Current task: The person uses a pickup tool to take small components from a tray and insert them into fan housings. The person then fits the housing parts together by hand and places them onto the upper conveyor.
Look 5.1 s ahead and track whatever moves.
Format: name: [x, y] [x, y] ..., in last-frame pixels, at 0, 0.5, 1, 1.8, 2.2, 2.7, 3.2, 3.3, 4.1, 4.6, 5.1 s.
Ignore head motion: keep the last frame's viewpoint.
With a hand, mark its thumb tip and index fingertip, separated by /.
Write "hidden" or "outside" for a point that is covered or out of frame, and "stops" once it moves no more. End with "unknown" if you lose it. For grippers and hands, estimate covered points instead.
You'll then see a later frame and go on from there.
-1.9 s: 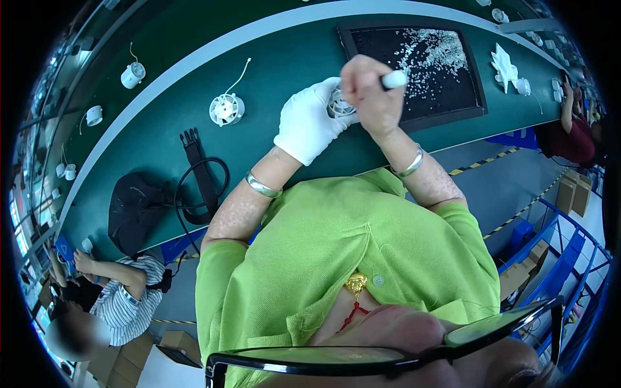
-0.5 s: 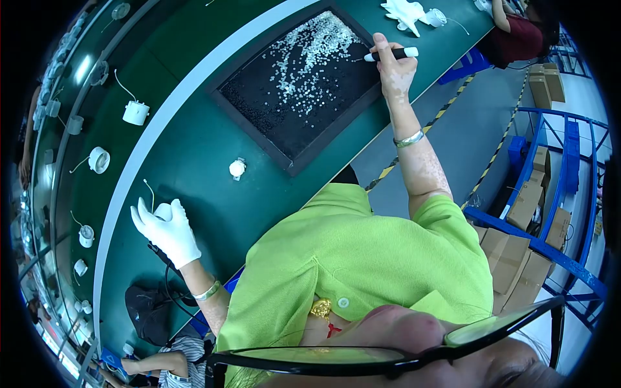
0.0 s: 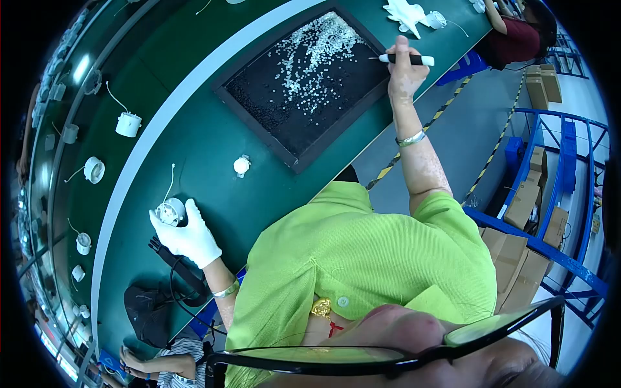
black and white pickup tool: [406, 59] [418, 65] [413, 61] [395, 46] [264, 112] [252, 128] [255, 161] [255, 157] [404, 54] [392, 51] [390, 48]
white fan housing with wire: [171, 211] [229, 176] [216, 172] [234, 173] [236, 168] [232, 176] [232, 180] [232, 180] hidden hidden hidden
white fan housing with wire: hidden outside outside outside outside outside outside outside outside [187, 33] [146, 76]
left hand: [185, 206]/[154, 209] [244, 181]/[205, 162] [234, 176]/[196, 161] [253, 178]/[222, 156] [259, 163]/[236, 144] [258, 166]/[236, 149] [258, 172]/[241, 153] [256, 171]/[240, 154] [106, 130]/[91, 143] [142, 80]/[125, 76] [136, 93]/[117, 89]
right hand: [401, 38]/[390, 54] [423, 48]/[403, 61] [411, 44]/[397, 61] [409, 22]/[389, 44] [289, 56]/[262, 113] [247, 108]/[247, 140] [217, 168]/[240, 173] [217, 168]/[241, 171] [422, 35]/[390, 50] [382, 36]/[376, 48] [373, 34]/[370, 45]

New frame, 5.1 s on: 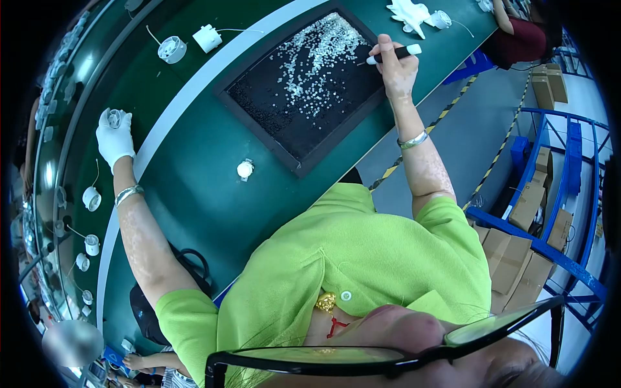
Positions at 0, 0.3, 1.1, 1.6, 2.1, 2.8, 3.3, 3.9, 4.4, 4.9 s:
black and white pickup tool: [393, 54] [381, 48] [386, 49] [271, 114] [260, 118] [264, 137] [329, 54] [400, 48] [389, 47] [393, 50]
white fan housing with wire: [116, 119] [172, 129] [217, 162] [260, 148] [260, 148] [258, 153] hidden hidden hidden hidden
white fan housing with wire: [172, 49] [172, 49] [172, 49] [172, 49] [172, 49] [172, 49] [133, 102] [118, 128] [175, 129] [219, 128]
left hand: [127, 112]/[108, 108] [191, 127]/[155, 116] [235, 162]/[202, 148] [269, 159]/[248, 138] [267, 155]/[246, 136] [262, 153]/[253, 141] [112, 117]/[108, 131] [120, 127]/[110, 128] [190, 125]/[152, 115] [232, 140]/[196, 126]
right hand: [373, 40]/[371, 52] [364, 36]/[360, 46] [396, 32]/[371, 41] [295, 69]/[267, 112] [262, 97]/[257, 130] [231, 143]/[251, 149] [372, 28]/[321, 55] [403, 33]/[389, 41] [378, 35]/[375, 43] [383, 35]/[377, 46]

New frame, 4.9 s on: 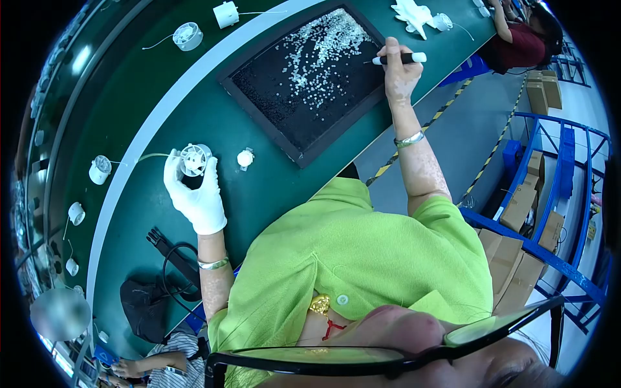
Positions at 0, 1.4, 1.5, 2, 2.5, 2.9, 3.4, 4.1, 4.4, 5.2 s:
black and white pickup tool: [398, 59] [299, 116] [267, 133] [253, 133] [248, 167] [355, 45] [401, 49] [396, 50] stops
white fan housing with wire: [194, 160] [255, 146] [260, 145] [263, 145] [264, 151] hidden hidden hidden hidden hidden
white fan housing with wire: [187, 37] [187, 37] [187, 37] [187, 37] [187, 37] [187, 37] [187, 37] [114, 129] [137, 120] [252, 149]
left hand: [214, 163]/[172, 150] [257, 164]/[234, 144] [257, 163]/[235, 143] [252, 163]/[238, 146] [254, 167]/[243, 153] [103, 144]/[85, 153] [86, 135]/[73, 144] [113, 143]/[97, 139] [106, 143]/[86, 151] [267, 156]/[245, 134]
right hand: [388, 41]/[380, 53] [345, 66]/[296, 114] [293, 85]/[263, 134] [245, 116]/[247, 145] [209, 170]/[229, 174] [424, 14]/[353, 25] [394, 35]/[389, 43] [382, 40]/[382, 44] stops

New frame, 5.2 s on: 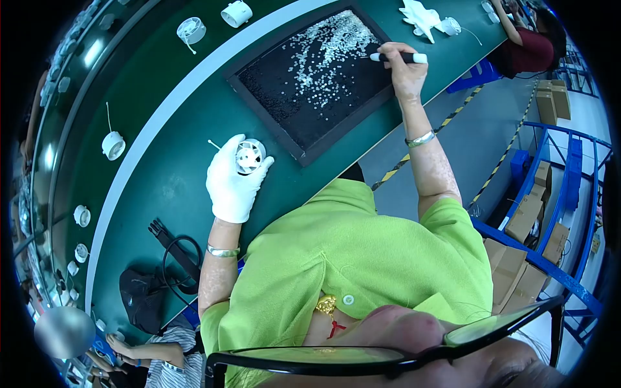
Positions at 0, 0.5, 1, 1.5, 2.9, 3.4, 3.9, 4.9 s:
black and white pickup tool: [398, 57] [271, 119] [257, 125] [246, 167] [393, 53] [395, 56] [396, 56] [264, 120]
white fan housing with wire: [191, 30] hidden hidden hidden [121, 105] [110, 115] [249, 154] [262, 146]
left hand: [265, 162]/[244, 140] [262, 159]/[241, 141] [257, 156]/[241, 144] [253, 149]/[256, 151] [134, 93]/[113, 100] [128, 102]/[102, 115] [265, 164]/[236, 137] [262, 155]/[244, 135]
right hand: [386, 46]/[382, 49] [304, 74]/[271, 120] [243, 113]/[254, 141] [209, 170]/[227, 174] [378, 39]/[375, 49] [382, 39]/[378, 51] [387, 40]/[377, 47] [250, 107]/[255, 133]

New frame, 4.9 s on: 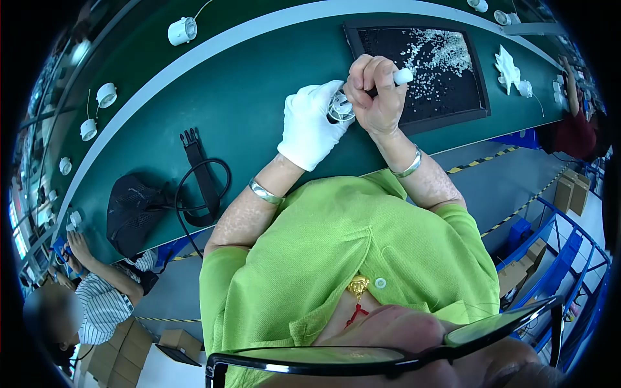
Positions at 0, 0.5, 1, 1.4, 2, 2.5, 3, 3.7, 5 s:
black and white pickup tool: [387, 81] [363, 108] [494, 92] [516, 122] [487, 92] [485, 90] [483, 88] [483, 89] [428, 88]
white fan housing with wire: outside outside outside outside outside [326, 36] [337, 35] [340, 38] [347, 103]
left hand: [344, 114]/[340, 86] [341, 118]/[341, 93] outside [116, 33]/[91, 48] [218, 5]/[186, 9] [301, 54]/[272, 31] [303, 50]/[272, 29] [303, 54]/[276, 33] [354, 115]/[349, 83]
right hand: [382, 63]/[369, 89] [328, 87]/[336, 106] [537, 103]/[495, 72] [539, 134]/[518, 112] [490, 78]/[479, 83] [482, 76]/[476, 78] [478, 75]/[473, 76] [481, 72]/[472, 80] [475, 72]/[432, 84]

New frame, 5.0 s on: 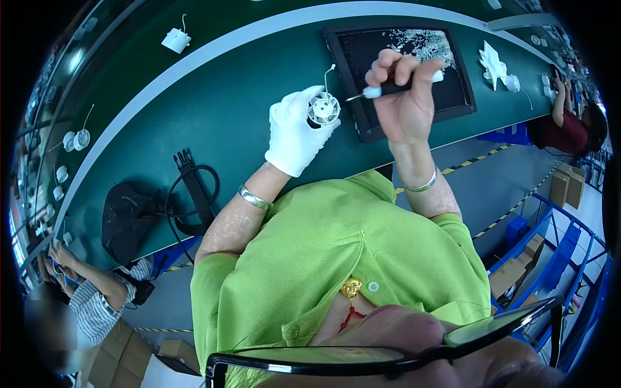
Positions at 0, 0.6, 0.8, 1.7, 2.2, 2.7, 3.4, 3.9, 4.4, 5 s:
black and white pickup tool: [398, 85] [363, 84] [344, 101] [486, 104] [468, 89] [465, 90] [470, 91] [424, 92] [380, 76] [364, 96]
white fan housing with wire: outside outside outside outside outside [332, 33] [317, 72] [336, 102] [337, 105] [337, 109]
left hand: [329, 121]/[321, 88] [327, 116]/[318, 92] [323, 117]/[319, 97] [170, 24]/[159, 25] [214, 18]/[190, 15] [303, 54]/[267, 32] [316, 93]/[290, 64] [343, 115]/[334, 84] [341, 115]/[333, 84] [341, 113]/[337, 91]
right hand: [447, 64]/[402, 81] [359, 67]/[345, 94] [308, 91]/[319, 108] [511, 107]/[483, 94] [467, 74]/[460, 78] [462, 74]/[456, 78] [474, 77]/[462, 80] [465, 86]/[413, 90] [395, 57]/[368, 77] [326, 82]/[339, 99]

